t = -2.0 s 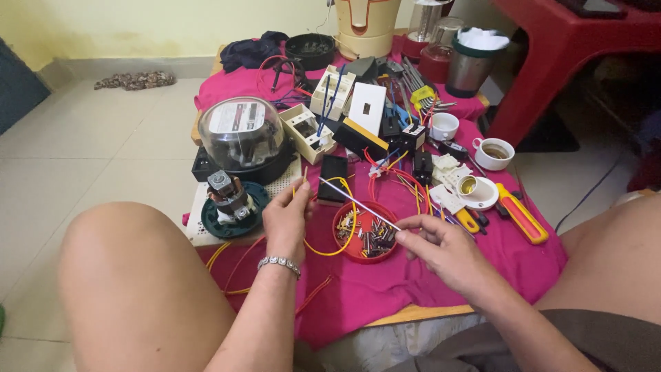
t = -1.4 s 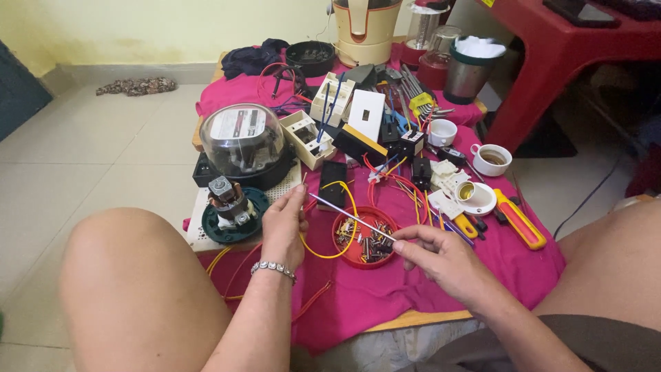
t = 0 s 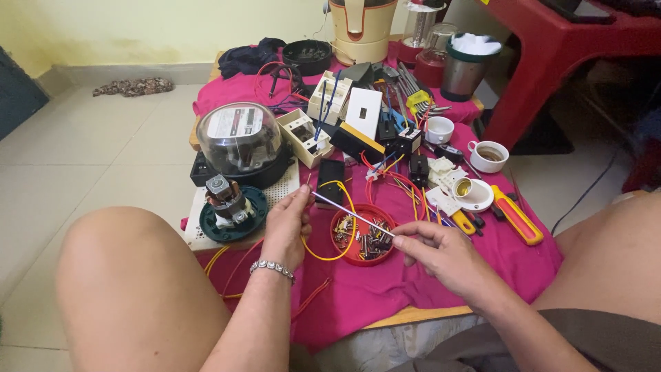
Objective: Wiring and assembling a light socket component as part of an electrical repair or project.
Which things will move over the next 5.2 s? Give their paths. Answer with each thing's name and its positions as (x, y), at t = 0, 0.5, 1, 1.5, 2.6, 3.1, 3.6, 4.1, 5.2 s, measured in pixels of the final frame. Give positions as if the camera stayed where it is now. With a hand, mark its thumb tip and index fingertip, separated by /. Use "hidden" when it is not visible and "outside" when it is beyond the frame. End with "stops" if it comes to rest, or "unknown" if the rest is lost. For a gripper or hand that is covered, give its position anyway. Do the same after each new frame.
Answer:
long screwdriver with red handle: (393, 236) (398, 242) (398, 244) (397, 245) (401, 246) stops
left hand: (306, 186)/(309, 189) (306, 185)/(315, 191) (311, 189)/(317, 194) (311, 189)/(318, 196) (325, 198)/(330, 203) stops
right hand: (399, 243)/(392, 233) (405, 236)/(394, 246) (400, 251)/(390, 243) (403, 253)/(393, 246) (407, 252)/(406, 264) (406, 257)/(407, 258) (406, 251)/(404, 262) (404, 260)/(400, 253) (403, 258)/(403, 257)

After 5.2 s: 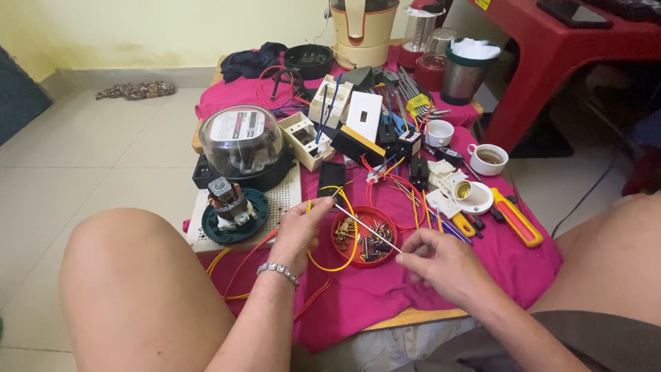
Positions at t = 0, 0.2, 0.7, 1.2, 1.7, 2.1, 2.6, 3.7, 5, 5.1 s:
long screwdriver with red handle: (401, 252) (399, 249) (399, 250) (399, 253) (397, 251) (394, 250) (398, 246) (406, 242) stops
left hand: (329, 199)/(331, 208) (330, 200)/(331, 207) (331, 200)/(331, 209) (330, 200)/(333, 209) (331, 201)/(333, 209) (330, 201)/(332, 209) (326, 202)/(328, 208) (345, 235)/(343, 223) (315, 202)/(298, 170) (327, 194)/(311, 172)
right hand: (404, 260)/(404, 259) (405, 258)/(405, 262) (407, 254)/(403, 265) (399, 259)/(400, 262) (401, 258)/(398, 266) (398, 257)/(395, 264) (402, 254)/(400, 260) (413, 248)/(410, 252) stops

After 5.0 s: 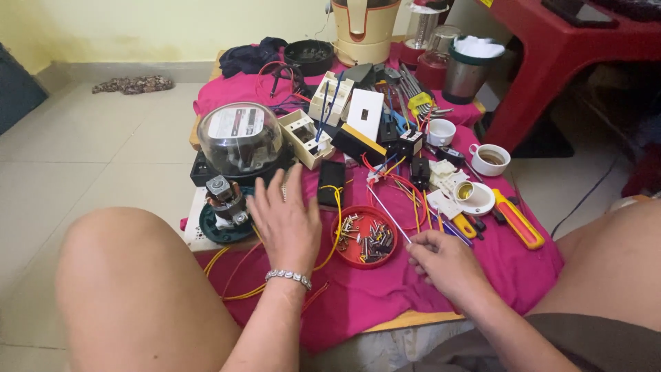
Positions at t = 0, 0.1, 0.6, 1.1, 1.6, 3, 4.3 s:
long screwdriver with red handle: (410, 242) (410, 241) (410, 237) (416, 244) (440, 233) (451, 233) (411, 258)
black box with white socket face: (332, 183) (332, 183) (330, 182) (339, 190) (385, 202) (408, 227) (319, 185)
yellow wire: (330, 258) (330, 258) (261, 280) (249, 283) (253, 283) (267, 281) (251, 254)
red wire: (242, 260) (242, 260) (257, 244) (255, 247) (255, 244) (265, 236) (241, 257)
left hand: (314, 201)/(296, 167) (326, 193)/(310, 170) (325, 201)/(322, 193) (301, 192)/(310, 186) (330, 187)/(342, 194) (398, 246)/(378, 210) (316, 203)/(301, 180)
right hand: (413, 248)/(408, 249) (414, 248)/(408, 248) (414, 241)/(409, 241) (409, 239)/(408, 238) (414, 225)/(412, 210) (428, 211)/(428, 217) (415, 280)/(404, 248)

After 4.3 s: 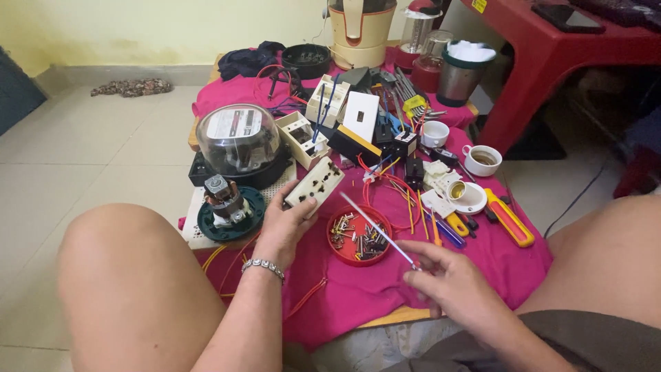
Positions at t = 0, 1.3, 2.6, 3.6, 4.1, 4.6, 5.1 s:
long screwdriver with red handle: (405, 256) (408, 248) (408, 257) (410, 264) (414, 264) stops
black box with white socket face: (315, 186) (320, 194) (319, 194) (320, 192) (326, 189) (330, 193) (333, 195)
yellow wire: (248, 253) (259, 238) (256, 238) (256, 238) (257, 230) (260, 231) (263, 225)
left hand: (312, 203)/(297, 181) (316, 218)/(309, 186) (317, 218)/(316, 181) (316, 217)/(316, 180) (322, 215)/(321, 178) (322, 218)/(326, 181) (324, 219)/(329, 182)
right hand: (408, 277)/(398, 247) (421, 249)/(398, 238) (413, 260)/(402, 260) (406, 271)/(400, 263) (410, 272)/(403, 271) (412, 266)/(406, 268) (410, 265)/(404, 265)

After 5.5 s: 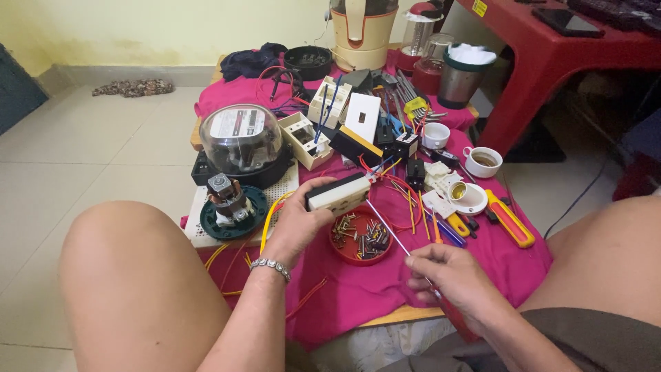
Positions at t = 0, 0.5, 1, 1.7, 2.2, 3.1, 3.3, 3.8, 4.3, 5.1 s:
long screwdriver with red handle: (417, 265) (419, 266) (418, 266) (405, 235) (399, 230) (404, 220) (393, 221) (399, 224) (428, 258) (388, 262)
black box with white socket face: (338, 195) (341, 196) (341, 197) (344, 200) (344, 200) (309, 189) (309, 190) (310, 188) (320, 186) (319, 191)
yellow wire: (266, 222) (269, 221) (269, 219) (273, 222) (273, 223) (246, 242) (248, 241) (250, 240) (261, 236) (260, 239)
left hand: (328, 218)/(334, 180) (330, 222)/(338, 185) (331, 220)/(339, 186) (336, 224)/(339, 185) (335, 225)/(341, 186) (315, 206)/(298, 178) (315, 207)/(299, 179) (317, 205)/(298, 178) (316, 203)/(304, 179) (317, 208)/(305, 181)
right hand: (412, 263)/(406, 265) (414, 257)/(402, 269) (410, 256)/(403, 263) (379, 200)/(375, 217) (372, 202)/(371, 211) (374, 215)/(382, 218) (368, 218)/(377, 221) (383, 221)/(391, 210) (414, 262)/(412, 243) (392, 263)/(378, 247)

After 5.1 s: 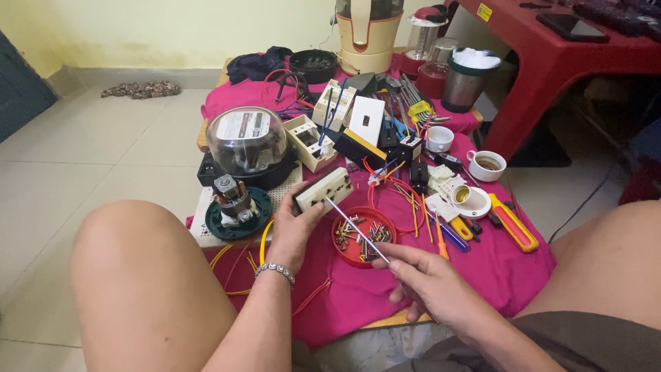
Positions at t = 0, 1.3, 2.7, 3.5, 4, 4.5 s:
yellow wire: (263, 240) (262, 224) (264, 221) stops
left hand: (320, 209)/(308, 183) (325, 209)/(320, 177) (323, 205)/(313, 173) (320, 202)/(311, 171) stops
right hand: (395, 265)/(380, 249) (401, 256)/(383, 254) (405, 257)/(381, 253) (399, 257)/(379, 251) (397, 270)/(382, 234) (389, 269)/(370, 254)

